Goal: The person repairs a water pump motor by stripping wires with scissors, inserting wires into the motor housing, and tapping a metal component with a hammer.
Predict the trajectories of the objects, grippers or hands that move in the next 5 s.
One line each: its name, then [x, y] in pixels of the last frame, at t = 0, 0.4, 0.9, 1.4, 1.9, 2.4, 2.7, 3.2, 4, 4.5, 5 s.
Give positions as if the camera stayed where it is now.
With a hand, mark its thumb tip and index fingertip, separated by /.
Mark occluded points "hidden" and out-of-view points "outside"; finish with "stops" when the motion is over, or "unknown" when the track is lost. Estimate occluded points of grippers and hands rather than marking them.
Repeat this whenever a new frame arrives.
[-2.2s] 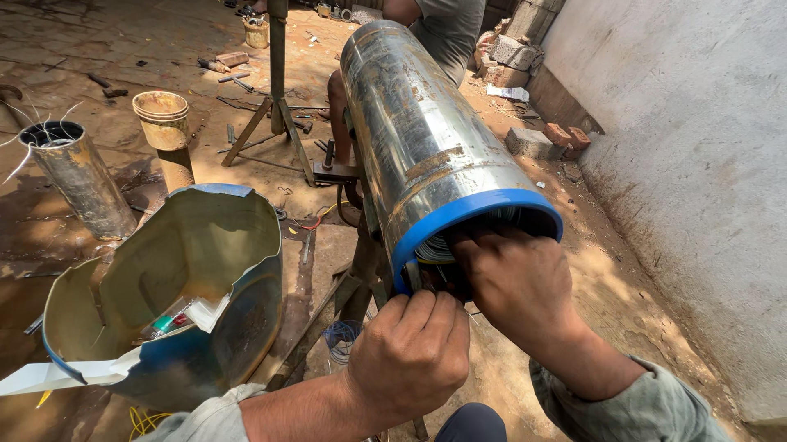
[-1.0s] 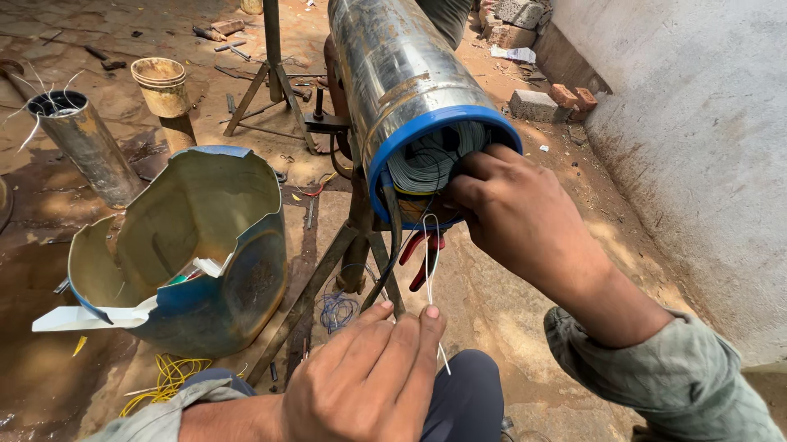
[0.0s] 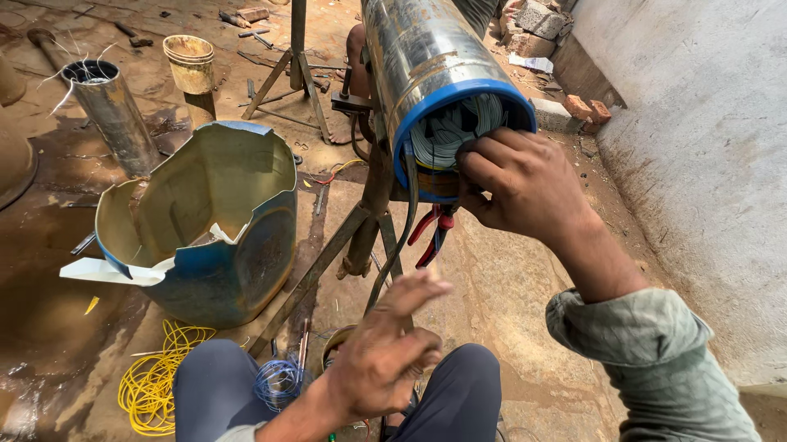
thin blue string: [279, 382] [411, 343] outside [375, 365] [361, 311] [382, 317] [401, 307] [382, 333] [370, 238] [361, 314] [382, 281]
left hand: [437, 337]/[425, 341] outside outside [453, 280]/[434, 280] [365, 314]/[361, 302] [366, 372]/[360, 397] [386, 401]/[384, 404] [380, 415]/[385, 403] [397, 228]/[401, 235] [350, 340]/[348, 353] [303, 371]/[322, 364]
right hand: [465, 183]/[470, 168] [464, 173]/[472, 177] [447, 224]/[445, 203] [478, 160]/[468, 141] [460, 167]/[460, 157] [457, 178]/[458, 173] [441, 261]/[442, 252] [452, 288]/[451, 279] [416, 172]/[426, 162] [432, 158]/[437, 155] unknown

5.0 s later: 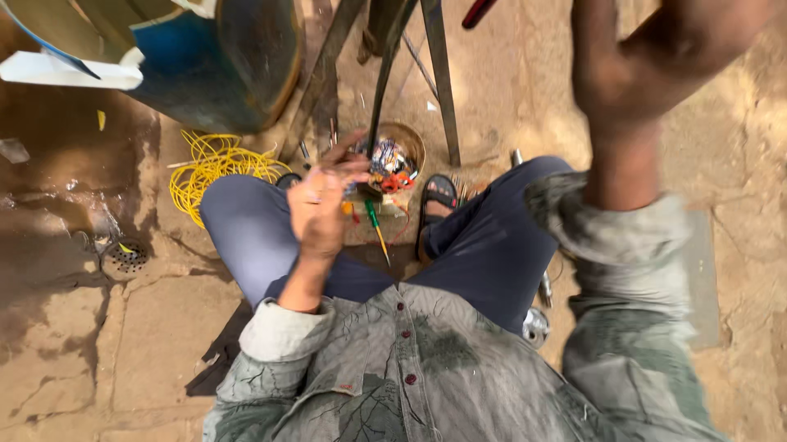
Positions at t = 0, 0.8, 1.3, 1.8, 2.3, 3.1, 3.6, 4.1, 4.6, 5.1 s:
red-handled scissors: [396, 182] [466, 166] [510, 157] [435, 123] [453, 63] outside outside [658, 175] [513, 243] [468, 264]
thin blue string: [425, 47] outside [367, 154] [337, 182] hidden hidden [292, 127] [309, 173] stops
left hand: [336, 176]/[358, 167] outside outside outside outside outside outside unknown

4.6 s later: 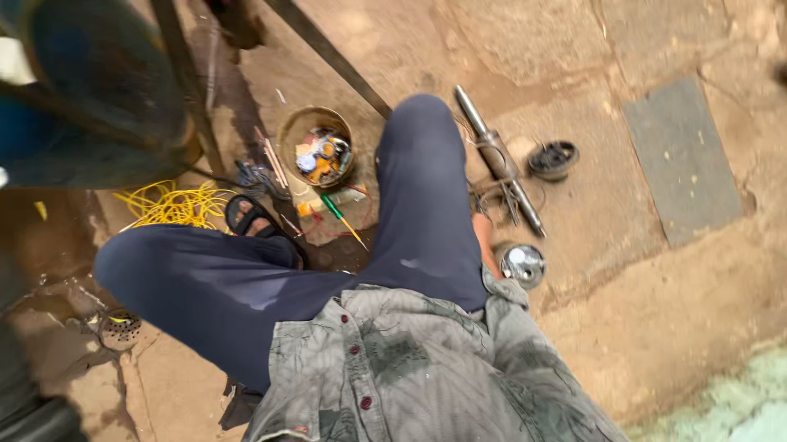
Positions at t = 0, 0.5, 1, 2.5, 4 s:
red-handled scissors: [485, 212] [472, 252] [462, 247] hidden hidden
wooden stick with green band: hidden hidden [512, 201] [517, 241] outside
small metal hammer: hidden hidden [495, 249] [547, 201] hidden
right hand: [451, 219]/[464, 223] [466, 258]/[474, 256] [463, 257]/[464, 243] [500, 245]/[522, 222] unknown

